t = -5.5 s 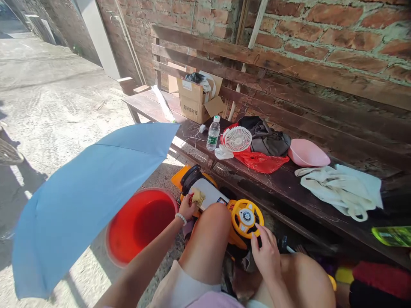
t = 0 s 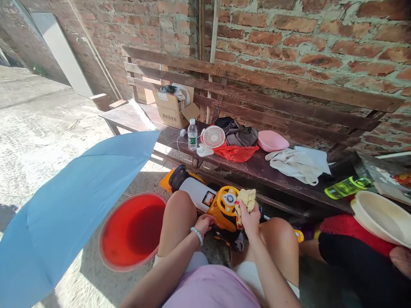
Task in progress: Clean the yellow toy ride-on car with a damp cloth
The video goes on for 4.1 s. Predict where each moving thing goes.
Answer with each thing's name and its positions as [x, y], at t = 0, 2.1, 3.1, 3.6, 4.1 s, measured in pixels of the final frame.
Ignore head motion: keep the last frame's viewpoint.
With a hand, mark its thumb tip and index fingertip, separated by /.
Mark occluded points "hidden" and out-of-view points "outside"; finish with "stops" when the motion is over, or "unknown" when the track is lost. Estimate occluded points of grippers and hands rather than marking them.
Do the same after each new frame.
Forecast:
yellow patterned cloth: [246, 201] [226, 204] [228, 196] [227, 198] [227, 194]
clear water bottle with green label: [193, 136] [193, 136] [193, 136] [191, 137] [185, 150]
white bottle cap with green top: [192, 121] [192, 121] [192, 121] [191, 121] [180, 136]
right hand: [239, 200]/[242, 198] [230, 217]/[223, 210] [231, 208]/[227, 195] [223, 209]/[228, 195] [220, 205]/[229, 185]

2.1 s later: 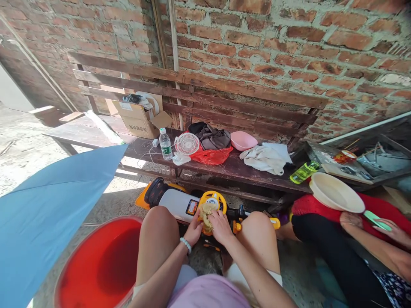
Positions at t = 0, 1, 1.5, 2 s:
yellow patterned cloth: [209, 211] [211, 202] [210, 204] [209, 200]
clear water bottle with green label: [166, 145] [166, 145] [165, 147] [159, 163]
white bottle cap with green top: [162, 131] [162, 131] [162, 132] [149, 151]
right hand: [215, 223]/[207, 218] [215, 214]/[210, 201] [208, 216]/[211, 200] [203, 214]/[209, 191]

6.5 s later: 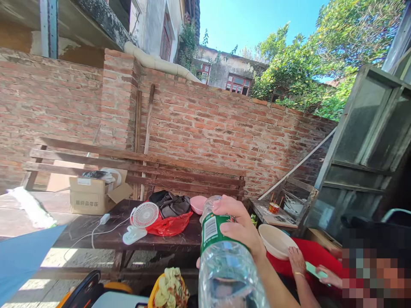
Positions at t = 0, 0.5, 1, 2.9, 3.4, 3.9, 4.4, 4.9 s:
yellow patterned cloth: [171, 289] [171, 289] [171, 289] [171, 289] [171, 287] outside [164, 300] [178, 303]
clear water bottle with green label: [222, 252] [220, 288] outside [202, 227] stops
white bottle cap with green top: hidden hidden outside hidden [206, 212] stops
right hand: [201, 252]/[215, 235] outside/[202, 264] outside [196, 229]/[204, 226] [167, 296]/[173, 269] outside [163, 291]/[161, 285] outside

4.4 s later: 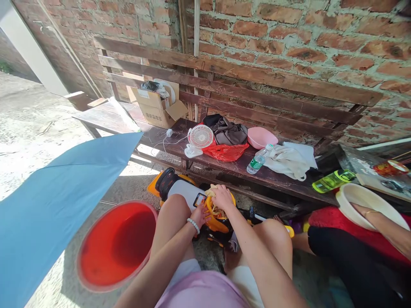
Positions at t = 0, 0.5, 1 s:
yellow patterned cloth: [217, 205] [228, 211] [227, 187]
right hand: [215, 196]/[213, 190] [221, 219]/[226, 210] [221, 192]/[224, 185]

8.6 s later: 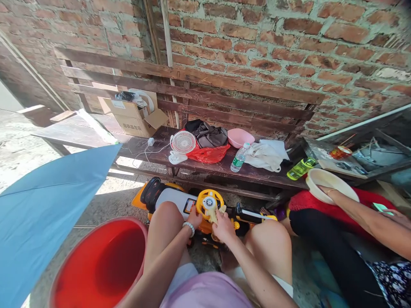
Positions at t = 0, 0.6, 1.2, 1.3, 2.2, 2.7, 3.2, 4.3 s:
yellow patterned cloth: [217, 215] [234, 216] [249, 221] [241, 216] [240, 211] [257, 223] [236, 206] [239, 214]
left hand: [203, 212]/[201, 203] [209, 227]/[208, 206] [208, 229]/[207, 205] [209, 229]/[207, 205] [205, 229]/[207, 208] [201, 230]/[205, 209] [200, 231]/[204, 208] [203, 233]/[206, 209]
right hand: [215, 225]/[215, 211] [240, 213]/[235, 200] [252, 222]/[247, 212] [245, 222]/[240, 210] [237, 200]/[236, 198] [258, 218]/[255, 210] [238, 200]/[236, 203] [239, 204]/[237, 203]

